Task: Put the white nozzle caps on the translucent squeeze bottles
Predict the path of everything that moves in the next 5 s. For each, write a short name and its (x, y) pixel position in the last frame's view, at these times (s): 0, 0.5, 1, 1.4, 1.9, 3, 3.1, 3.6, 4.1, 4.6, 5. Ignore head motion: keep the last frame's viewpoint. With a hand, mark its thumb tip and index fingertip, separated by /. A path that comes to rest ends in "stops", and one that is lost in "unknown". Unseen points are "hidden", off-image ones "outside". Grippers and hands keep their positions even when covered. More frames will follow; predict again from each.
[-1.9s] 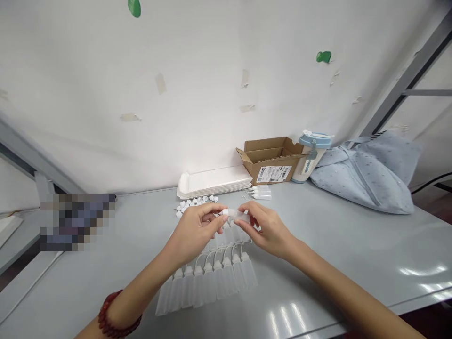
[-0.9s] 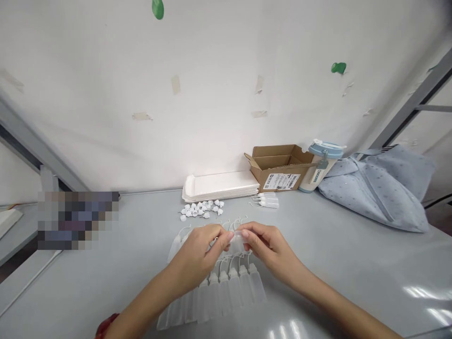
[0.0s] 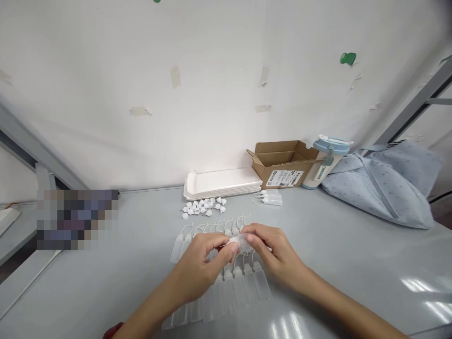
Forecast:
translucent squeeze bottle: (244, 241) (245, 243) (244, 242) (244, 244) (291, 190) (281, 207) stops
white nozzle cap: (233, 242) (232, 244) (233, 243) (232, 243) (282, 188) (271, 206) stops
translucent squeeze bottle: (255, 239) (255, 239) (255, 239) (255, 239) (255, 239) (255, 239) (255, 239) (255, 239) (258, 229) (261, 218) (247, 233)
white nozzle cap: (185, 216) (185, 216) (185, 216) (185, 216) (185, 216) (186, 216) (186, 216) (198, 213) (200, 215) (209, 218) (228, 227)
left hand: (237, 242)/(232, 267) (234, 238)/(237, 266) (237, 240)/(233, 266) (236, 233)/(237, 261) (188, 211)/(187, 208) (189, 216)/(187, 216) (188, 216)/(187, 217) (200, 215)/(197, 216) (203, 216)/(200, 218) (212, 220)/(210, 222) (229, 227)/(230, 227)
right hand: (248, 233)/(242, 244) (248, 239)/(239, 241) (248, 238)/(239, 245) (250, 243)/(240, 240) (290, 188)/(282, 188) (278, 205)/(274, 203) (278, 205)/(275, 203) (256, 238)/(263, 242) (257, 233)/(257, 223) (261, 220)/(256, 216) (244, 240)/(237, 233)

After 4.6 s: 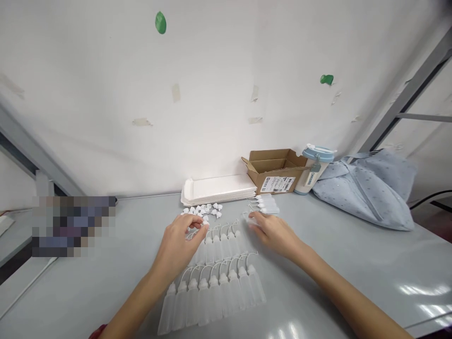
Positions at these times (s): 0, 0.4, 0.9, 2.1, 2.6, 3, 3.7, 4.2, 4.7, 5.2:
translucent squeeze bottle: (255, 223) (240, 236) (242, 240) (245, 254) (245, 255) (243, 251) (243, 246) (243, 248) (264, 222) (271, 216)
white nozzle cap: (205, 222) (222, 230) (227, 237) (230, 251) (231, 251) (229, 248) (229, 246) (233, 246) (261, 224) (267, 217)
left hand: (208, 224)/(206, 226) (223, 230)/(225, 231) (229, 238)/(232, 238) (233, 252)/(236, 254) (235, 250)/(233, 274) (233, 244)/(227, 270) (230, 242)/(226, 266) (231, 241)/(229, 265) (260, 220)/(251, 241) (268, 214)/(263, 227)
right hand: (255, 225)/(250, 221) (238, 242)/(231, 236) (239, 237)/(235, 240) (237, 238)/(240, 246) (240, 242)/(239, 245) (238, 248)/(239, 243) (237, 250)/(238, 245) (238, 239)/(240, 248) (258, 216)/(257, 213) (274, 218)/(270, 216)

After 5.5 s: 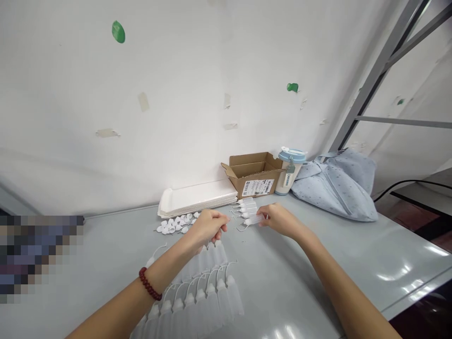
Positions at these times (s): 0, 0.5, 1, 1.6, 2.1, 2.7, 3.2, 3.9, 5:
translucent squeeze bottle: (221, 252) (221, 252) (221, 252) (221, 252) (223, 248) (213, 246) (206, 270) (210, 273) (211, 272)
white nozzle cap: hidden hidden (200, 217) (174, 243) (176, 247) (187, 254) (193, 269) (194, 273) (196, 272)
left hand: (231, 218)/(229, 227) (199, 214)/(198, 219) (201, 224)/(200, 227) (178, 245)/(175, 244) (180, 249)/(180, 249) (193, 257)/(197, 252) (200, 273)/(201, 272) (202, 276)/(204, 279) (201, 272)/(209, 279)
right hand: (262, 223)/(257, 221) (262, 221)/(261, 214) (261, 221)/(261, 215) (232, 237)/(237, 237) (223, 247)/(221, 232) (211, 243)/(207, 244) (201, 263)/(208, 278) (213, 290)/(206, 271) (219, 281)/(216, 261)

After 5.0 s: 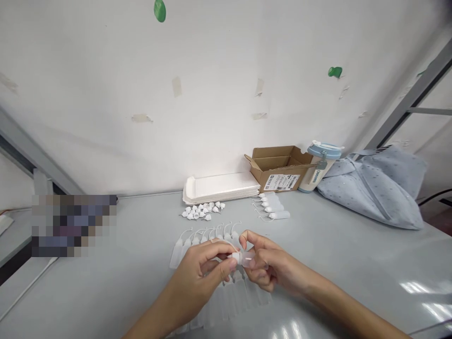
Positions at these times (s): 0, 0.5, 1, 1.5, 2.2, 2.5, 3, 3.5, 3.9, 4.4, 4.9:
translucent squeeze bottle: (248, 259) (247, 256) (243, 251) (246, 250) (244, 250) (277, 197) (274, 194) stops
white nozzle cap: (235, 257) (235, 256) (227, 250) (232, 255) (232, 256) (266, 195) stops
translucent squeeze bottle: (238, 244) (238, 244) (238, 244) (238, 244) (238, 244) (238, 244) (238, 244) (238, 244) (239, 243) (241, 235) (234, 242)
white nozzle cap: hidden hidden hidden hidden hidden hidden hidden hidden (218, 206) (205, 222) (225, 231)
left hand: (237, 257)/(243, 265) (238, 263)/(240, 268) (231, 242)/(229, 275) (234, 254)/(234, 279) (233, 259)/(234, 269) (218, 238)/(218, 232) (207, 232)/(211, 229) (211, 210)/(219, 211) (214, 213)/(219, 216) (207, 225)/(204, 223) (229, 231)/(228, 230)
right hand: (254, 268)/(248, 249) (246, 263)/(248, 247) (244, 253)/(243, 250) (249, 244)/(245, 248) (246, 240)/(246, 248) (274, 199)/(273, 197) (274, 195)/(271, 194) (246, 236)/(241, 239) (242, 244)/(240, 251) (242, 235)/(235, 238) (241, 260)/(231, 263)

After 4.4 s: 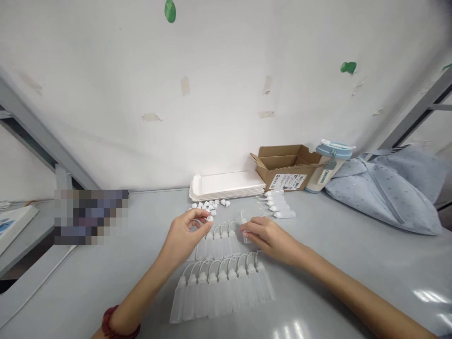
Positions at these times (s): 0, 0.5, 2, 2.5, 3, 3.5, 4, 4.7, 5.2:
translucent squeeze bottle: (245, 233) (237, 238) (247, 245) (246, 241) (247, 239) (249, 245) (249, 245) (285, 193) (281, 196)
white nozzle cap: (210, 218) (227, 227) (235, 242) (236, 241) (236, 240) (240, 247) (240, 247) (275, 194) (270, 194)
left hand: (212, 222)/(209, 219) (233, 228)/(232, 228) (237, 242)/(240, 253) (238, 247)/(237, 250) (239, 249)/(239, 260) (241, 253)/(227, 273) (241, 251)/(235, 273) (226, 206)/(225, 212) (229, 207)/(228, 213)
right hand: (246, 233)/(239, 236) (245, 257)/(235, 259) (247, 240)/(250, 246) (246, 233)/(246, 249) (248, 235)/(245, 248) (248, 237)/(252, 252) (249, 237)/(251, 253) (284, 192)/(281, 191) (277, 200)/(276, 196)

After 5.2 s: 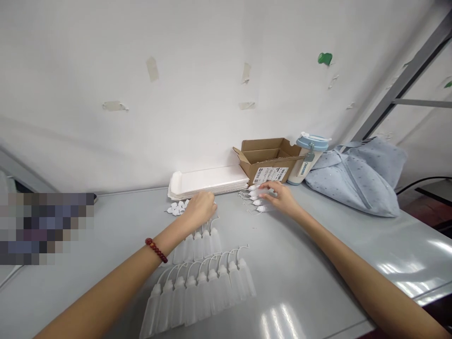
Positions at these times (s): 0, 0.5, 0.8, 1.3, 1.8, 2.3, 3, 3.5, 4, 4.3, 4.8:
translucent squeeze bottle: (216, 241) (216, 241) (216, 241) (216, 241) (220, 231) (214, 242) (224, 250) (226, 260) (228, 253) stops
white nozzle cap: hidden (208, 200) (190, 215) (185, 228) (192, 233) (204, 235) (215, 250) (216, 258) (218, 249) stops
left hand: (212, 204)/(211, 210) (218, 202)/(211, 210) (196, 215)/(186, 228) (196, 226)/(187, 232) (201, 234)/(198, 232) (207, 237)/(211, 230) (217, 251)/(220, 253) (220, 255)/(223, 265) (220, 247)/(218, 272) (222, 257)/(220, 269) (224, 256)/(225, 264)
right hand: (260, 194)/(259, 191) (263, 192)/(260, 191) (266, 190)/(261, 190) (222, 248)/(213, 250) (223, 238)/(219, 240) (224, 259)/(215, 261) (231, 245)/(233, 253) (229, 252)/(234, 259) (229, 238)/(232, 247) stops

